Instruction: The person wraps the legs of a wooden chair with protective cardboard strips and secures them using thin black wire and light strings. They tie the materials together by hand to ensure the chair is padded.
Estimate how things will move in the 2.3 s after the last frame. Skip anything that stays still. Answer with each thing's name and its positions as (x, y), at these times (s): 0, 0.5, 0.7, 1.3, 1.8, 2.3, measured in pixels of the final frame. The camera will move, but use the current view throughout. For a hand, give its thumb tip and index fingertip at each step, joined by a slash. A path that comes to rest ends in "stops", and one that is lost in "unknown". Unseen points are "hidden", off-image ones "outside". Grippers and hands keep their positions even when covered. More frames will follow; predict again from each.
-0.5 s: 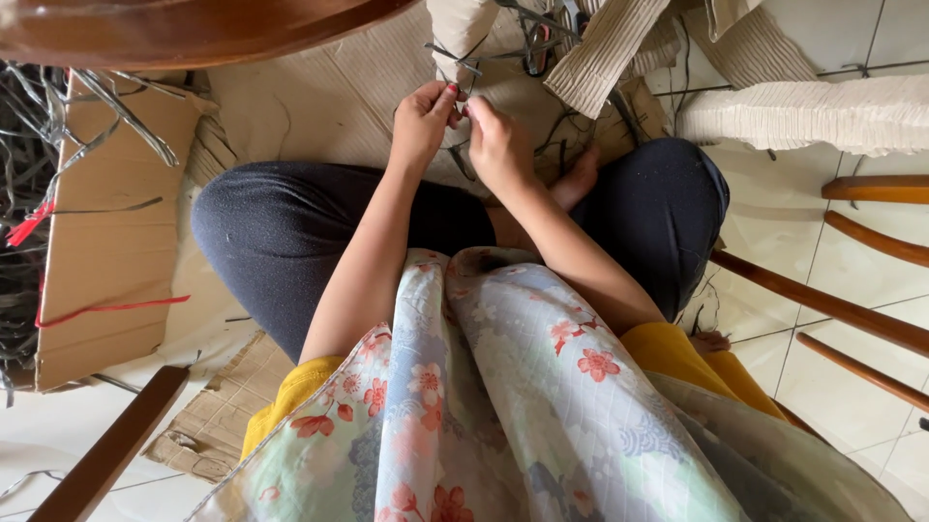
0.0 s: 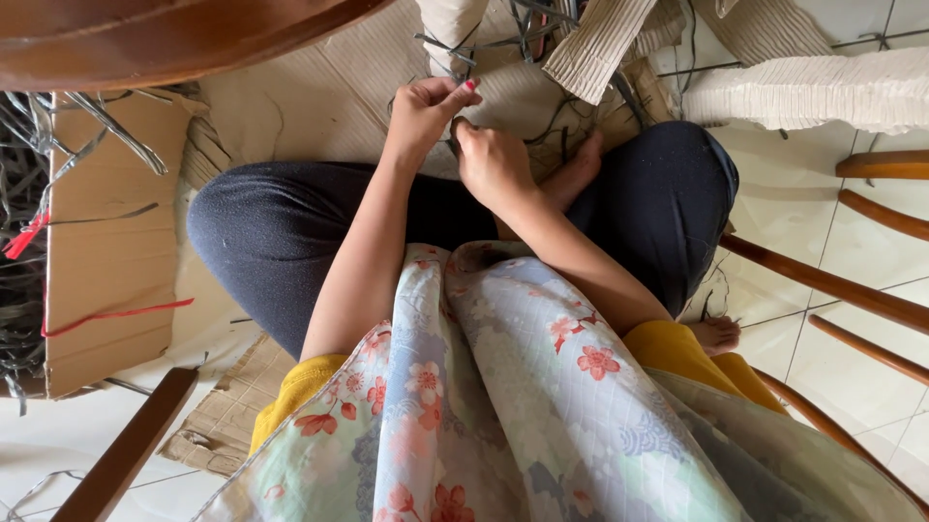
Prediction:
thin black tying string: (462, 104) (461, 111) (464, 113) (466, 89) (472, 69) (472, 99)
left hand: (471, 83)/(477, 100) (466, 98)/(477, 114) (471, 108)/(479, 124) (451, 74)/(454, 82) (478, 103)/(469, 116) (472, 97)/(472, 102)
right hand: (469, 142)/(464, 144) (456, 86)/(452, 85) (454, 88)/(450, 89) (474, 94)/(469, 93) (508, 97)/(495, 97) (490, 151)/(486, 157)

